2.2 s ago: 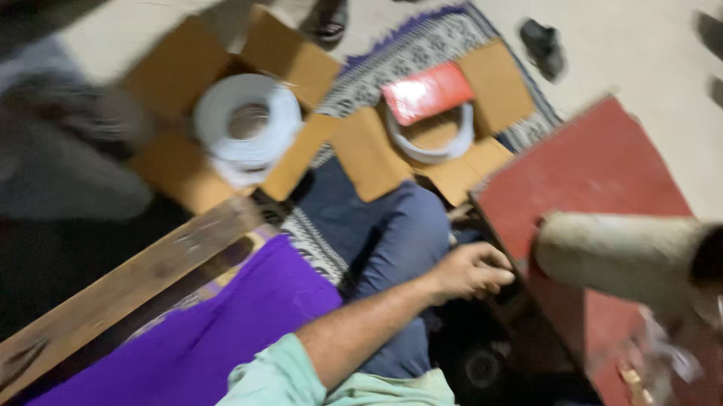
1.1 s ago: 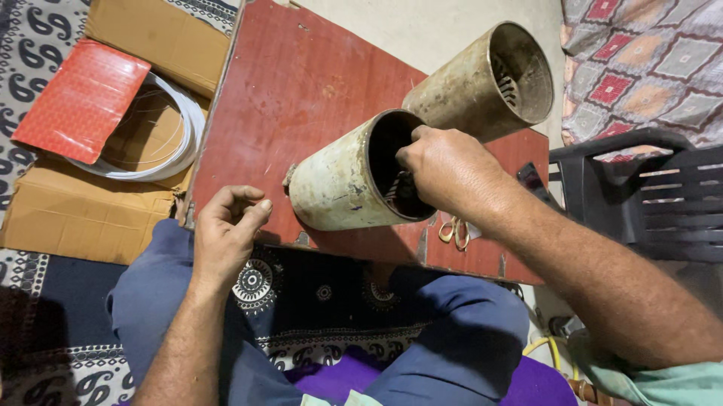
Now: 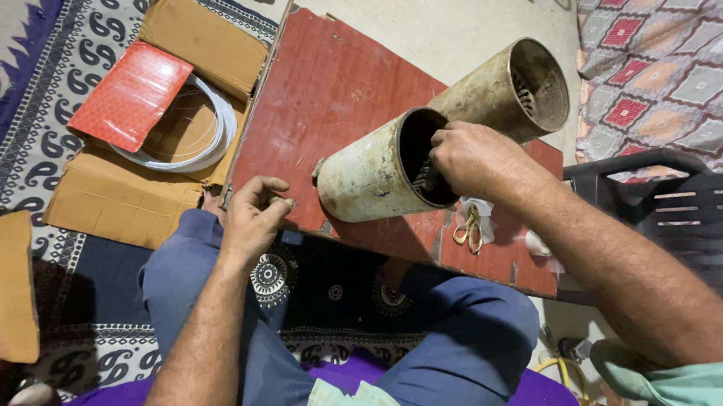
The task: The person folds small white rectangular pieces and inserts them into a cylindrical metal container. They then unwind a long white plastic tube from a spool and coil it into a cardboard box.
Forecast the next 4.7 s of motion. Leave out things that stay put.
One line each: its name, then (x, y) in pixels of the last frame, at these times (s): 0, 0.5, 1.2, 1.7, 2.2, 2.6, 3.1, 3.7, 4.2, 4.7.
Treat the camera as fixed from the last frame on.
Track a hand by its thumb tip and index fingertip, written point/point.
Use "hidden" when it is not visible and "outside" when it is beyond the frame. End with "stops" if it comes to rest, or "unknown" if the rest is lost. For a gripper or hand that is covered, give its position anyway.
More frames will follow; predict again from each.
left hand: (289, 201)/(287, 190) (291, 184)/(290, 170) (281, 192)/(277, 175) (281, 194)/(279, 177) (279, 198)/(278, 186) (279, 203)/(279, 188) (287, 205)/(291, 188) (287, 218)/(290, 205) stops
right hand: (456, 173)/(456, 171) (456, 183)/(449, 172) (417, 182)/(414, 175) (412, 167)/(410, 161) (416, 152)/(416, 147) (420, 151)/(419, 148) (430, 158)/(433, 158) (427, 175)/(432, 175) (414, 178)/(423, 181) (447, 174)/(440, 166)

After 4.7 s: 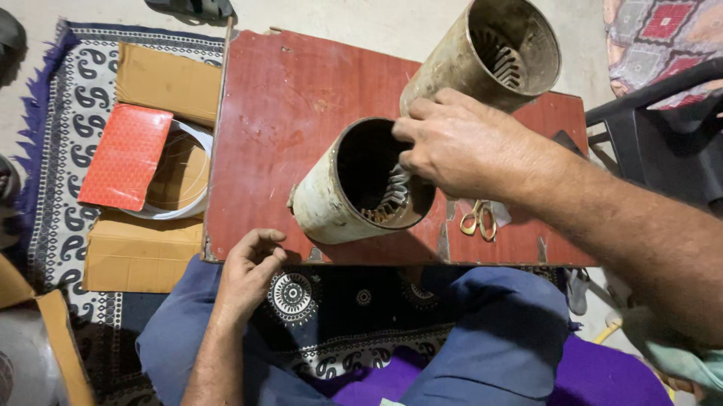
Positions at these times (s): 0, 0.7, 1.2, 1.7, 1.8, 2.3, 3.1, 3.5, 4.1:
small translucent white rectangular piece: hidden hidden hidden hidden hidden hidden hidden (449, 168) (445, 245)
left hand: (280, 254)/(283, 239) (282, 254)/(286, 239) (281, 254)/(284, 239) (280, 254)/(284, 239) (281, 254)/(284, 240) (281, 255)/(285, 239) (280, 254)/(282, 237) (284, 246)/(284, 233) (328, 308)/(326, 299)
right hand: (428, 174)/(419, 166) (420, 170)/(418, 167) (416, 177)/(420, 173) (406, 175)/(416, 172) (401, 177)/(410, 173) (416, 170)/(407, 160) (401, 172)/(391, 160) (459, 168)/(461, 156) (444, 266)/(443, 261)

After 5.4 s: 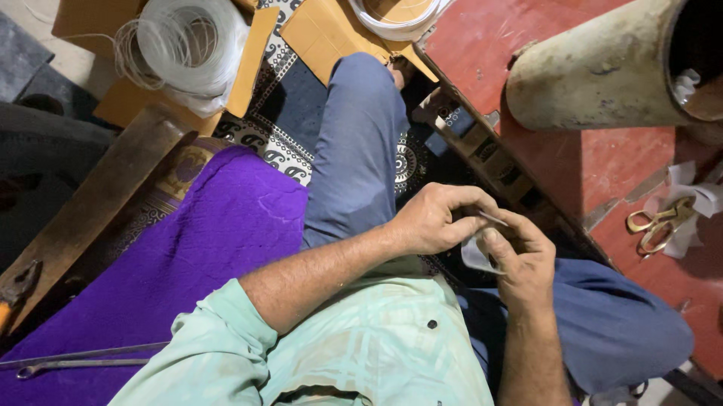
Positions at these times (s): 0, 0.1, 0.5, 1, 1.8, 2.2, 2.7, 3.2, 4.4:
small translucent white rectangular piece: (479, 248) (472, 243) (427, 210) (303, 120) (280, 119) (289, 124) (286, 125) (268, 128) (291, 168)
loose coil of thin white tube: (155, 51) (155, 51) (155, 51) (155, 51) (155, 51) (155, 51) (155, 51) (155, 51) (181, 52)
left hand: (485, 220)/(493, 212) (473, 219)/(479, 211) (187, 38)/(183, 37) (159, 52)/(146, 45) outside outside (124, 14)/outside (177, 66)/(174, 59) (225, 59)/(204, 60)
right hand: (489, 234)/(491, 218) (479, 229)/(480, 218) (432, 187)/(431, 185) (327, 110)/(317, 92) (306, 105)/(291, 83) (312, 109)/(300, 93) (309, 109)/(296, 91) (292, 120)/(280, 95) (312, 160)/(311, 155)

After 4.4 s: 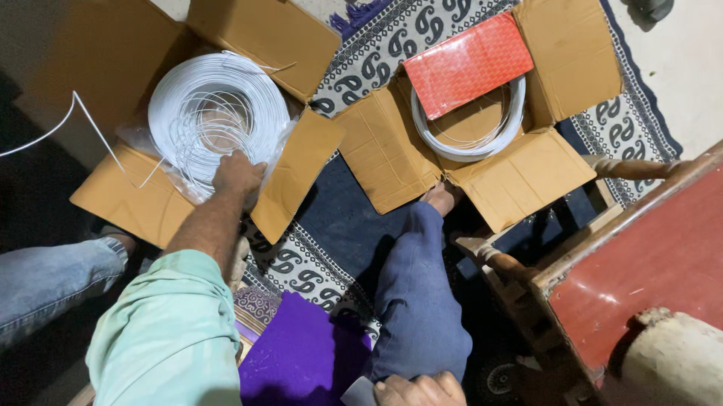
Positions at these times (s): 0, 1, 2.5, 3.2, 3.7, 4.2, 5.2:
small translucent white rectangular piece: (360, 394) outside (329, 294) (329, 284) (326, 298) (325, 279) (324, 296)
loose coil of thin white tube: (215, 147) (144, 203) (243, 239) (248, 242) (264, 244) (195, 294) (232, 256)
left hand: (268, 165)/(240, 156) (159, 153)/(175, 148) (222, 239)/(199, 195) (119, 175)/(80, 140) (274, 229)/(266, 211) (50, 202)/(97, 212) (244, 221)/(188, 146)
right hand: (386, 386)/(386, 380) (397, 385)/(398, 382) (331, 222)/(322, 218) (337, 220)/(324, 218) (337, 230)/(323, 225) (319, 223)/(318, 222) (346, 229)/(330, 227)

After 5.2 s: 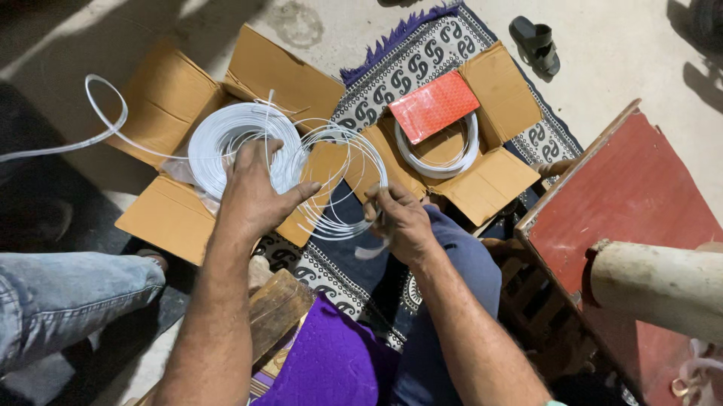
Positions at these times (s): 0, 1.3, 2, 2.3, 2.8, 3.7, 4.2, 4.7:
loose coil of thin white tube: (336, 183) (353, 180) (356, 179) (349, 186) (350, 202) (334, 220) (351, 200) (345, 192)
left hand: (315, 188)/(275, 140) (299, 168)/(289, 142) (335, 186)/(311, 138) (285, 150)/(294, 143) (79, 151)/(135, 180) (25, 211)/(56, 193) (145, 161)/(134, 116) (258, 150)/(157, 120)
right hand: (385, 191)/(371, 194) (425, 177)/(346, 176) (368, 198)/(353, 176) (377, 187)/(365, 191) (384, 179)/(375, 183) (363, 199)/(364, 190) (377, 186)/(381, 186) (381, 176)/(376, 175)

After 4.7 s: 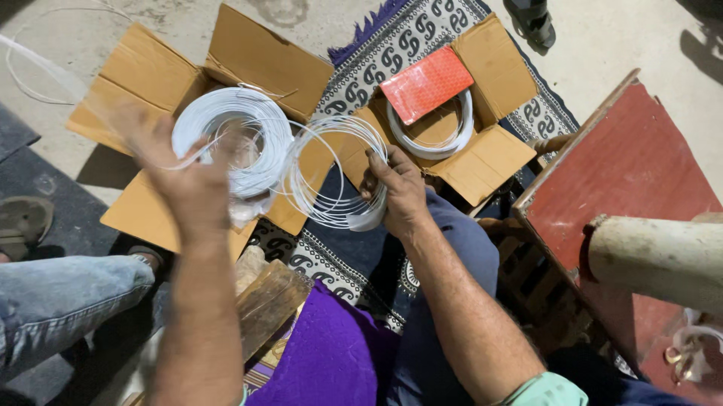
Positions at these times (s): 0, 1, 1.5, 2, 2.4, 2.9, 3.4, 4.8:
small translucent white rectangular piece: (366, 215) (362, 200) (356, 196) (346, 198) (342, 204) (329, 194) (326, 193) (325, 199)
loose coil of thin white tube: (338, 173) (336, 154) (324, 145) (303, 139) (291, 139) (286, 131) (284, 129) (267, 138)
left hand: (242, 129)/(128, 98) (307, 181)/(245, 100) (280, 134)/(281, 113) (248, 119)/(252, 100) (214, 112)/(235, 100) (212, 109)/(239, 104) (208, 108)/(245, 100) (218, 112)/(254, 110)
right hand: (375, 155)/(370, 154) (374, 128)/(361, 125) (380, 123)/(362, 123) (346, 136)/(337, 119) (333, 144)/(321, 128) (324, 125)/(313, 112) (322, 122)/(309, 111) (329, 122)/(320, 120)

